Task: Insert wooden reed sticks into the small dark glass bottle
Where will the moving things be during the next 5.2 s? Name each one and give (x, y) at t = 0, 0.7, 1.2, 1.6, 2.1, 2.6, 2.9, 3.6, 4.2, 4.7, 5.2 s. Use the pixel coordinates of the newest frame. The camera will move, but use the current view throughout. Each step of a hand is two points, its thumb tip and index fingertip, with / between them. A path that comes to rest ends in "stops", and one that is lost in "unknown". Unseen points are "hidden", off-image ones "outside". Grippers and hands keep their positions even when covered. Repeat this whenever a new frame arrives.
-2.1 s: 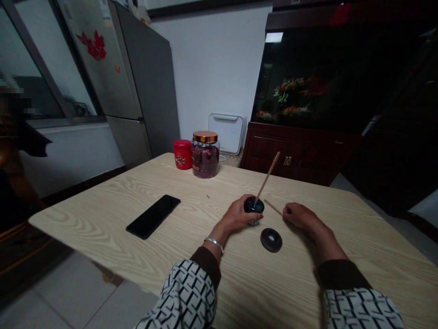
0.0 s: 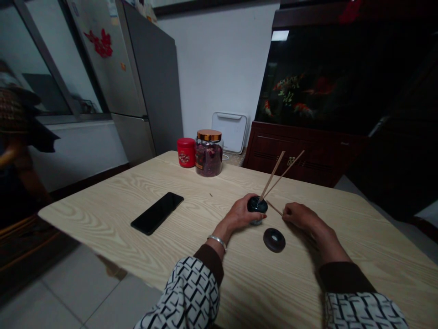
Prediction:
wooden reed stick: hidden (315, 180) (308, 167) (279, 175) (281, 171) hidden hidden hidden hidden hidden hidden
wooden reed stick: hidden hidden hidden hidden hidden (290, 215) (354, 170) (284, 172) hidden hidden hidden
wooden reed stick: hidden hidden hidden hidden hidden hidden (293, 231) (293, 231) hidden hidden (339, 164)
right hand: (285, 217)/(286, 217) (322, 171)/(325, 172) (308, 166)/(311, 169) (273, 179)/(277, 182) (288, 217)/(287, 216) (292, 213)/(295, 216) (364, 164)/(369, 164) (281, 174)/(285, 175) unknown

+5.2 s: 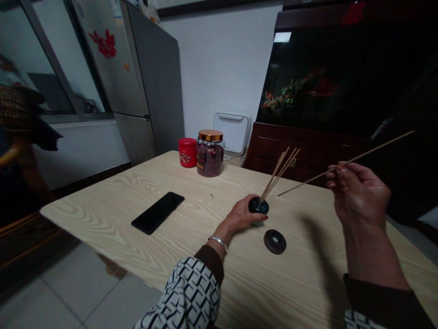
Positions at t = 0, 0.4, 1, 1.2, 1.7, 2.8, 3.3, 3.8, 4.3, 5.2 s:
small dark glass bottle: (258, 210) (258, 210) (259, 205) (261, 204) (262, 194) (266, 197) (266, 197) (260, 205) (260, 208) (260, 210)
round dark lid: (275, 241) (275, 241) (275, 241) (275, 241) (275, 241) (275, 241) (275, 241) (275, 241) (275, 241) (289, 212)
bunch of wooden reed sticks: (278, 175) (278, 175) (278, 175) (278, 175) (278, 175) (278, 175) (278, 175) (278, 175) (332, 150) (290, 231)
wooden reed stick: (342, 165) (299, 163) hidden hidden hidden hidden hidden hidden hidden hidden
left hand: (268, 219)/(262, 199) (268, 219)/(261, 199) (269, 219)/(257, 193) (267, 221)/(251, 187) (257, 210)/(255, 199) (255, 165)/(250, 120) (256, 198)/(253, 186) (265, 217)/(254, 192) (268, 221)/(262, 202) (268, 222)/(262, 201)
right hand: (333, 169)/(340, 166) (291, 173)/(296, 170) (258, 200)/(267, 190) (257, 204)/(260, 196) (266, 201)/(270, 193) (407, 173)/(397, 117) (274, 188)/(275, 181) (261, 200)/(263, 191) (317, 168)/(312, 176) (280, 223)/(276, 201)

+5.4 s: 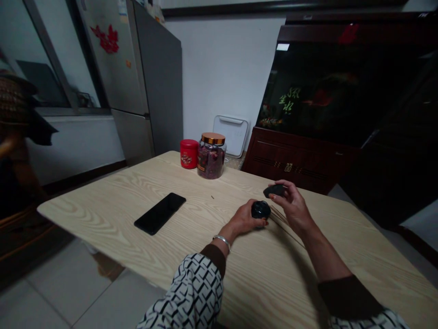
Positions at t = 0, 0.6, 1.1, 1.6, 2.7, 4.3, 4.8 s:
small dark glass bottle: (260, 213) (260, 213) (261, 213) (260, 213) (259, 214) (276, 223) (265, 215)
round dark lid: (275, 191) (265, 198) (267, 199) (266, 201) (266, 200) (281, 205) (264, 201)
left hand: (268, 225)/(261, 205) (268, 225)/(262, 205) (268, 225)/(262, 205) (269, 224)/(262, 205) (267, 224)/(262, 205) (261, 163)/(253, 192) unknown
right hand: (274, 195)/(279, 184) (264, 202)/(263, 190) (273, 183)/(270, 178) (281, 190)/(276, 184) (264, 205)/(265, 193) (327, 170)/(311, 202) (255, 199)/(266, 198)

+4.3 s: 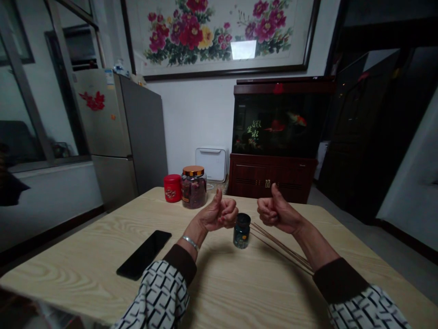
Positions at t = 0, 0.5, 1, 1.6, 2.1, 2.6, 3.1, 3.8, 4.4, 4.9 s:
round dark lid: (243, 219) (240, 219) (239, 219) (240, 219) (251, 216) (247, 261) stops
wooden reed stick: hidden hidden hidden hidden hidden hidden hidden (262, 187) (244, 196) (244, 196)
right hand: (270, 186)/(267, 212) (232, 219)/(244, 216) (238, 224)/(239, 214) (238, 229)/(236, 211) (249, 224)/(250, 210) (246, 268)/(250, 253) (275, 243)/(272, 246) (256, 194)/(258, 191) (253, 210)/(253, 210) unknown

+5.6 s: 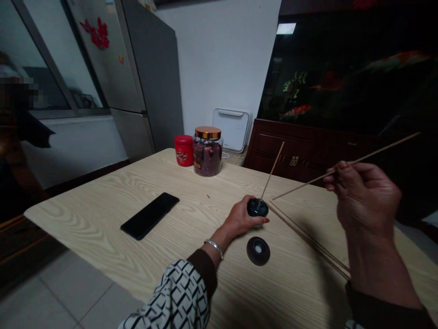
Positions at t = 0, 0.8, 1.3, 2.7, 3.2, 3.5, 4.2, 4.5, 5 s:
wooden reed stick: (342, 167) (277, 176) (277, 176) (277, 176) hidden hidden hidden hidden hidden
wooden reed stick: hidden hidden hidden hidden hidden hidden (330, 169) (319, 168) (274, 172)
right hand: (339, 164)/(346, 169) (275, 189)/(277, 194) unknown

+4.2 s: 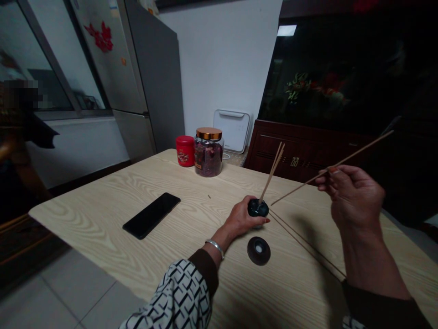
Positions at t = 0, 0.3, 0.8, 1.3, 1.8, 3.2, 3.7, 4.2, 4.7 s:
wooden reed stick: (331, 169) (319, 168) (275, 172) hidden hidden hidden hidden hidden hidden
wooden reed stick: hidden hidden hidden hidden (305, 248) (284, 227) (338, 168) (295, 170) hidden
right hand: (330, 169)/(334, 170) (314, 170)/(319, 172) (271, 190)/(272, 193) (290, 226)/(289, 226) (335, 169)/(337, 170) (290, 232)/(289, 230) (336, 169)/(340, 172) (290, 176)/(293, 177) (261, 204)/(264, 195)

